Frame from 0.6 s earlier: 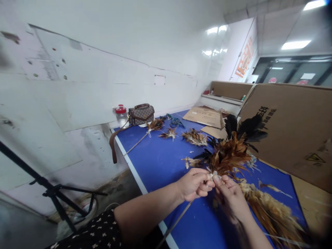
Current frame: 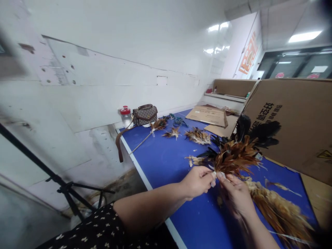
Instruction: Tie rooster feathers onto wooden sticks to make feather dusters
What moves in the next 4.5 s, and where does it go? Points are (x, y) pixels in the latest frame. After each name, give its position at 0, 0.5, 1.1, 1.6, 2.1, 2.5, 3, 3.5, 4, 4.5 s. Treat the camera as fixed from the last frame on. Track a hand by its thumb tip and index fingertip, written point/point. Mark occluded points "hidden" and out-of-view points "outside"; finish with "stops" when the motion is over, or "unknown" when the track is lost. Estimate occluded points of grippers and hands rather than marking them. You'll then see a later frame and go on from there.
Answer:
brown and black feather duster on a wooden stick: (232, 157) (231, 154) (234, 155) (232, 156) (239, 151) (240, 153) (242, 152) (244, 153) stops
left hand: (221, 174)/(214, 182) (220, 169)/(212, 176) (222, 175)/(219, 179) (226, 169)/(216, 176) (225, 174)/(220, 179) (232, 176)/(224, 178) (231, 175)/(227, 180) (235, 170)/(221, 174) (234, 170)/(225, 176) (233, 173)/(225, 174)
right hand: (217, 175)/(220, 180) (216, 175)/(218, 182) (222, 173)/(223, 182) (220, 169)/(219, 175) (225, 172)/(224, 180) (225, 169)/(225, 174) (228, 171)/(227, 176) (228, 168)/(227, 175) (231, 172)/(229, 177) (229, 171)/(225, 172)

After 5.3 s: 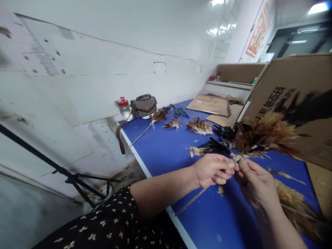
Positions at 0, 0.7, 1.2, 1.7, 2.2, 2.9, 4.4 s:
brown and black feather duster on a wooden stick: (257, 140) (264, 142) (267, 139) (261, 141) (265, 137) (266, 138) (260, 139)
left hand: (239, 168)/(236, 171) (241, 168)/(230, 169) (248, 169)/(238, 175) (246, 170)/(231, 171) (249, 165)/(241, 174) (249, 171)/(240, 176) (247, 155)/(238, 162)
right hand: (239, 161)/(235, 163) (238, 158)/(238, 165) (242, 160)/(237, 161) (240, 160)/(238, 166) (243, 159)/(242, 164) (245, 163)/(240, 162) (235, 162)/(232, 167)

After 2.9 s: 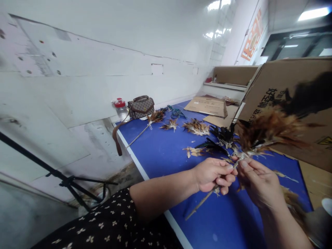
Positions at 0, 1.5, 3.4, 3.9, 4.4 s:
brown and black feather duster on a wooden stick: (258, 137) (252, 138) (231, 137) (216, 136) (216, 140)
plastic cup with white top: (322, 218) (322, 218) (322, 218) (305, 202) (294, 191)
left hand: (242, 170)/(234, 174) (240, 154)/(233, 161) (225, 150)/(221, 158) (215, 149)/(212, 157) (215, 154)/(212, 161)
right hand: (239, 162)/(234, 161) (229, 161)/(228, 166) (284, 187)/(285, 189) unknown

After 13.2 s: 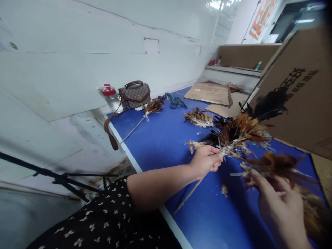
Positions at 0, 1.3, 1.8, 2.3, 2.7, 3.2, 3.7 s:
brown and black feather duster on a wooden stick: (240, 133) (250, 147) (252, 152) (250, 151) (251, 153) (251, 156) (249, 152)
small tuft of brown feathers: (271, 167) hidden (259, 167) (250, 167) hidden hidden hidden
left hand: (230, 157)/(218, 153) (241, 171)/(225, 165) (243, 176)/(227, 168) (240, 171)/(226, 166) (243, 172)/(228, 169) (236, 175)/(229, 172) (236, 171)/(226, 169)

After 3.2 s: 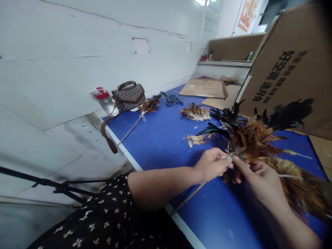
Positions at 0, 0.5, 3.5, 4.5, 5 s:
brown and black feather duster on a wooden stick: (249, 140) (247, 137) (245, 132) (241, 134) hidden
small bunch of brown and cream feathers: hidden hidden (195, 115) (193, 134) (186, 141)
small clump of dark brown feathers: hidden hidden (183, 115) (166, 117) (166, 117)
left hand: (236, 162)/(228, 160) (235, 158)/(225, 157) (236, 170)/(237, 168) (230, 162)/(227, 161) unknown
right hand: (232, 155)/(237, 177) (228, 158)/(229, 168) (195, 123)/(198, 123) (198, 129)/(205, 134) (185, 144)/(192, 148)

